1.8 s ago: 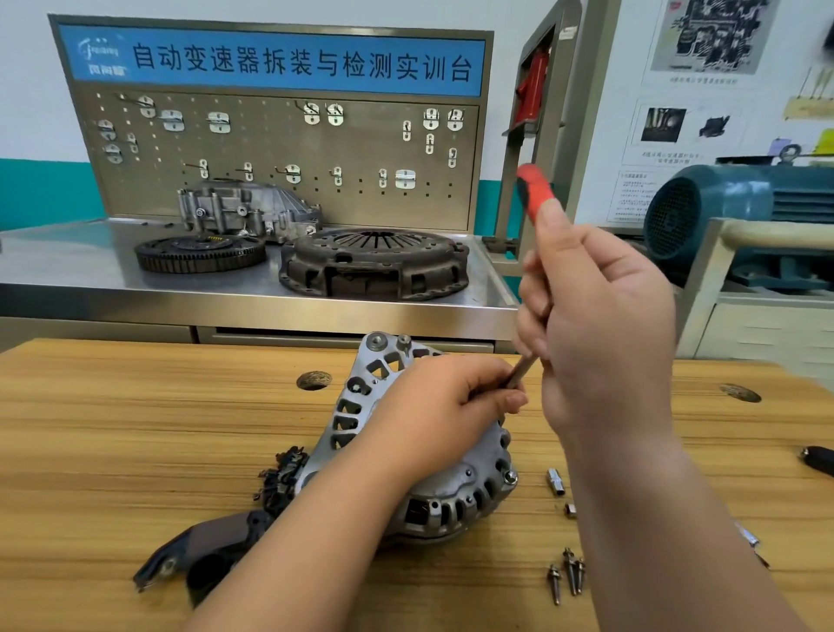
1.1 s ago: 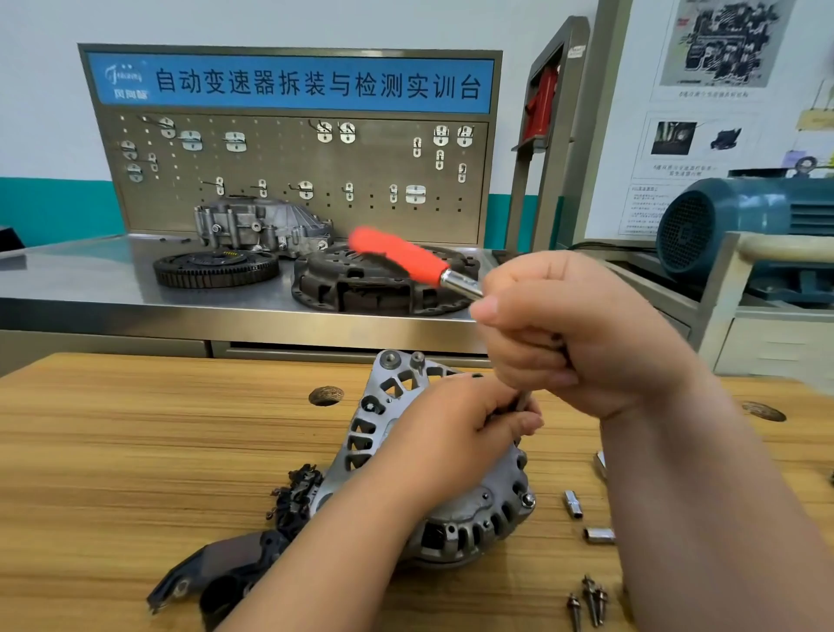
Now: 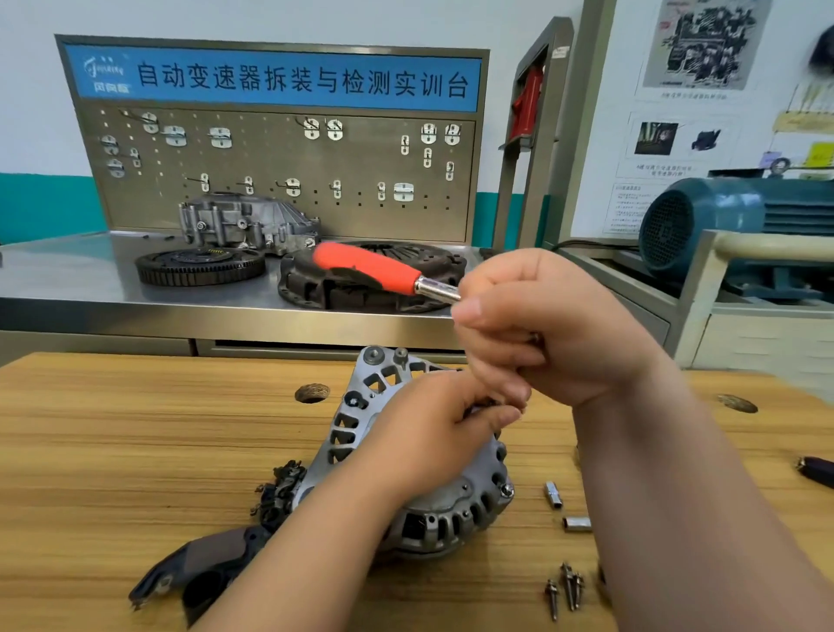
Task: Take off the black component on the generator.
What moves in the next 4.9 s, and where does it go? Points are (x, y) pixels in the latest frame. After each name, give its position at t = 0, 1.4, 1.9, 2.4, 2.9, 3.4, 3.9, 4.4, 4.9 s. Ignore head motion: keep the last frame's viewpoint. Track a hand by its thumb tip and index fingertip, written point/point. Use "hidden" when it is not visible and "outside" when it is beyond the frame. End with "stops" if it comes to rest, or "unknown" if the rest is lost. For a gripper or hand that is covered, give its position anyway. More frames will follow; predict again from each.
red-handled ratchet wrench with extension bar: (440, 291) (530, 253) (541, 256) (556, 262) (559, 264) (570, 261) (566, 257) (558, 259) (489, 262)
left hand: (518, 405)/(526, 415) (519, 404)/(522, 426) (518, 403)/(519, 417) (514, 403)/(519, 432) (512, 400)/(526, 430) (510, 399)/(526, 436) (511, 398)/(503, 426) (507, 403)/(531, 439) (509, 403)/(516, 423)
right hand: (448, 295)/(519, 317) (479, 280)/(520, 321) (499, 263)/(525, 309) (496, 262)/(525, 312) (507, 258)/(528, 313) (513, 253)/(514, 313) (510, 252)/(524, 310) (507, 256)/(526, 324) (479, 274)/(502, 328)

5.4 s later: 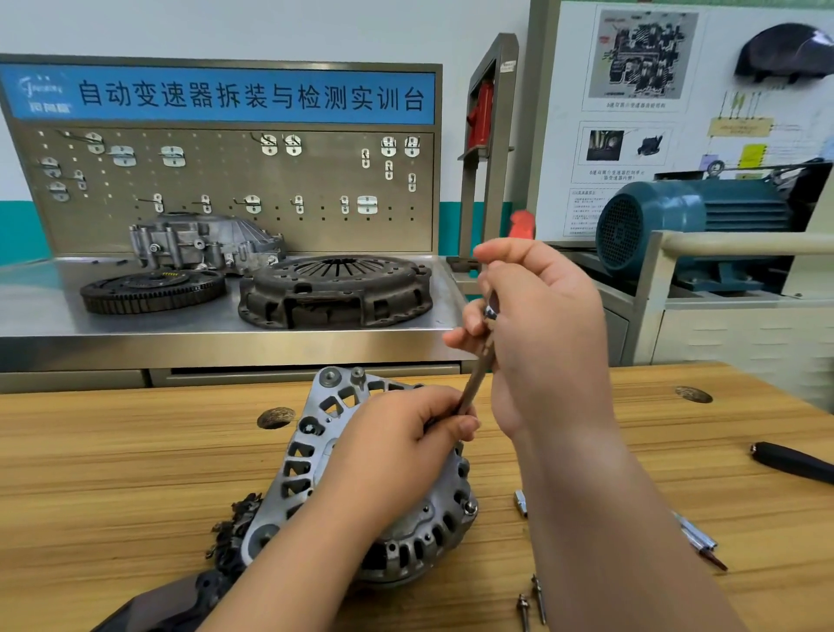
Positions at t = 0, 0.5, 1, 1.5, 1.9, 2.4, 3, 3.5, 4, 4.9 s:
red-handled ratchet wrench with extension bar: (502, 287) (453, 270) (416, 287) (430, 277) (515, 270) (520, 274) (523, 279) (519, 281) (537, 278) (430, 281)
left hand: (471, 412)/(477, 424) (469, 415)/(483, 449) (470, 416)/(482, 430) (471, 415)/(484, 446) (442, 421)/(501, 465) (454, 418)/(490, 459) (435, 424)/(483, 469) (441, 422)/(437, 458) (451, 416)/(492, 452) (473, 419)/(478, 440)
right hand: (482, 283)/(460, 262) (427, 291)/(393, 277) (406, 300)/(464, 341) (413, 297)/(463, 336) (452, 269)/(473, 329) (447, 273)/(476, 327) (432, 284)/(460, 325) (428, 289)/(451, 327) (447, 287)/(474, 320) (416, 332)/(468, 334)

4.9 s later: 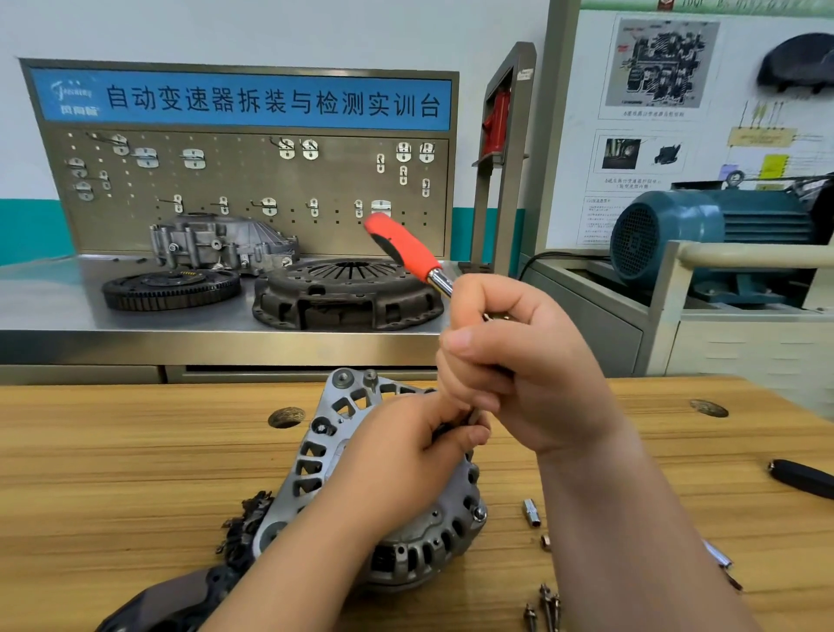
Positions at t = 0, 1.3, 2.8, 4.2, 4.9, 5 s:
red-handled ratchet wrench with extension bar: (446, 287) (521, 280) (526, 282) (428, 300) (497, 275) (519, 278)
left hand: (485, 425)/(489, 446) (476, 423)/(485, 465) (458, 425)/(502, 473) (486, 420)/(495, 455) (459, 421)/(495, 472) (461, 420)/(502, 467)
right hand: (432, 336)/(483, 339) (450, 297)/(472, 333) (456, 271)/(469, 326) (432, 314)/(474, 343) (452, 289)/(463, 333) (461, 286)/(468, 331)

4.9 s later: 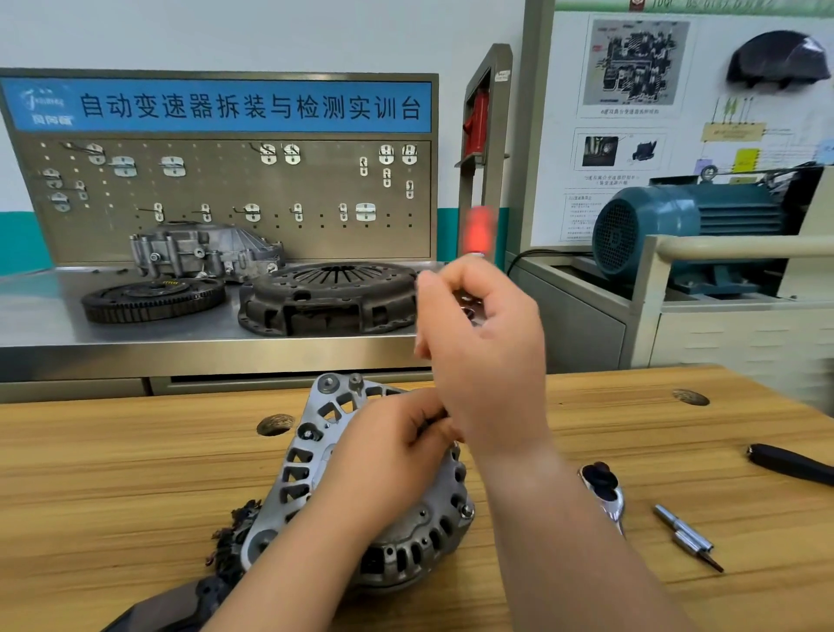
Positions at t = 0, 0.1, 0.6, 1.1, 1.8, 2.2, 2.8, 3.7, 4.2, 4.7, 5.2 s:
red-handled ratchet wrench with extension bar: (474, 276) (495, 278) (506, 279) (505, 280) (448, 278) (504, 277) (491, 281) (489, 279) (450, 280) (442, 280) (418, 287)
left hand: (444, 421)/(479, 470) (446, 419)/(485, 464) (448, 420)/(484, 469) (440, 422)/(489, 466) (465, 418)/(476, 454) (453, 417)/(487, 452) (460, 414)/(478, 450) (451, 416)/(489, 435) (449, 416)/(482, 451) (457, 419)/(477, 438) (452, 422)/(467, 460)
right hand: (430, 292)/(442, 335) (439, 288)/(447, 332) (436, 287)/(441, 331) (439, 282)/(445, 331) (410, 304)/(443, 341) (443, 282)/(455, 330) (435, 285)/(451, 330) (459, 285)/(465, 333) (418, 305)/(450, 333) (412, 305)/(444, 328) (401, 310)/(432, 338)

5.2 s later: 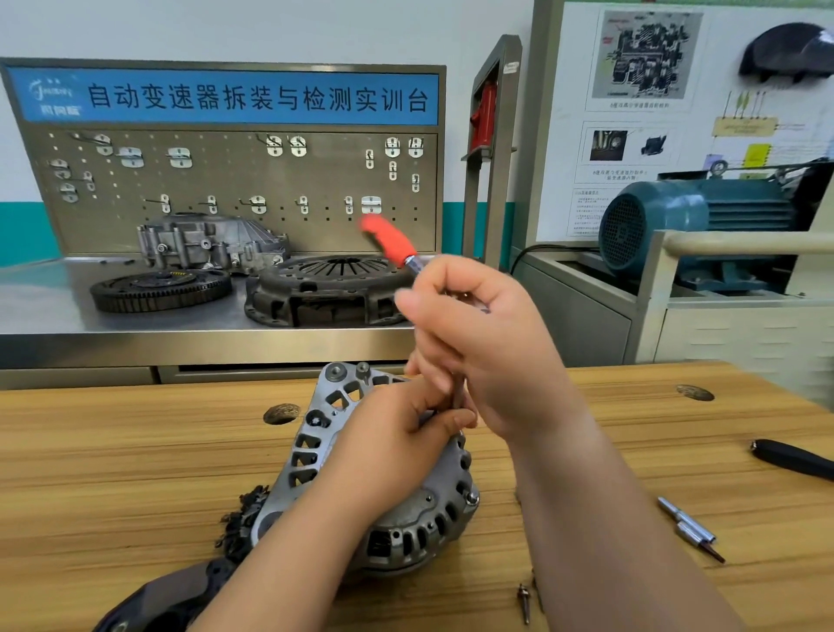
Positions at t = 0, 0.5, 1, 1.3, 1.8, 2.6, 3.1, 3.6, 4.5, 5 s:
red-handled ratchet wrench with extension bar: (427, 276) (427, 277) (443, 272) (458, 271) (517, 269) (422, 283) (412, 289) (415, 286) (442, 271) (477, 271)
left hand: (458, 411)/(473, 448) (471, 410)/(474, 435) (469, 407)/(479, 429) (463, 411)/(474, 447) (439, 410)/(485, 459) (471, 409)/(470, 435) (473, 404)/(459, 427) (474, 406)/(465, 425) (463, 410)/(457, 446) (464, 409)/(474, 439)
right hand: (411, 298)/(442, 326) (407, 300)/(440, 328) (435, 284)/(461, 315) (414, 288)/(439, 322) (447, 272)/(461, 316) (410, 301)/(446, 325) (398, 318)/(435, 335) (410, 305)/(449, 329) (399, 293)/(433, 330) (419, 291)/(448, 325)

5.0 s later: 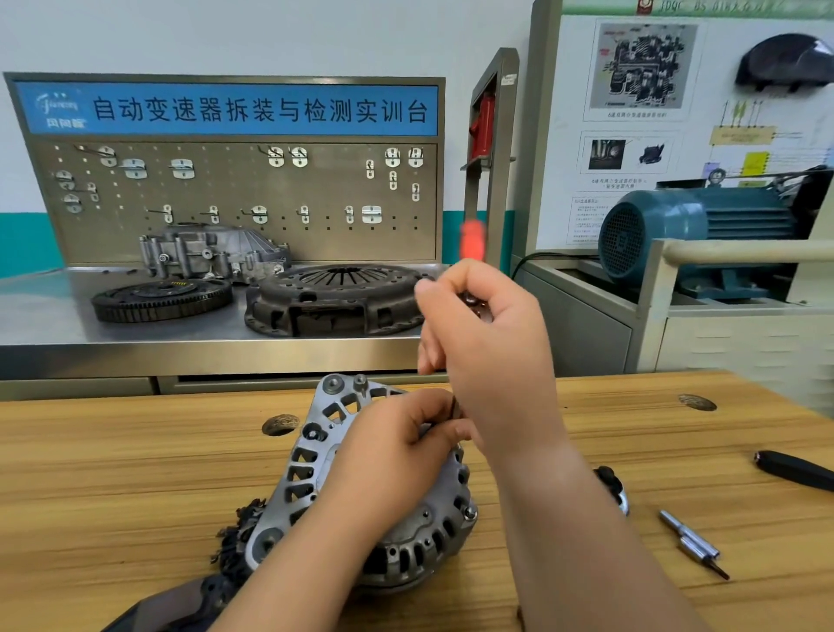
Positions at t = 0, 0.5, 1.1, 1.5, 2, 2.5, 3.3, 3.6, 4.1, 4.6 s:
red-handled ratchet wrench with extension bar: (473, 284) (494, 288) (449, 282) (485, 283) (434, 285) (438, 285) (442, 285) (509, 281) stops
left hand: (462, 421)/(471, 453) (461, 419)/(483, 453) (470, 421)/(462, 451) (428, 426)/(453, 463) (435, 423)/(444, 468) (455, 421)/(474, 466) (467, 420)/(467, 444) (442, 426)/(483, 465) (438, 429)/(487, 466) (441, 425)/(494, 462)
right hand: (414, 304)/(443, 339) (441, 295)/(458, 329) (404, 302)/(440, 330) (409, 292)/(427, 330) (402, 303)/(427, 338) (404, 305)/(437, 338) (404, 309)/(437, 341) (442, 282)/(455, 326) stops

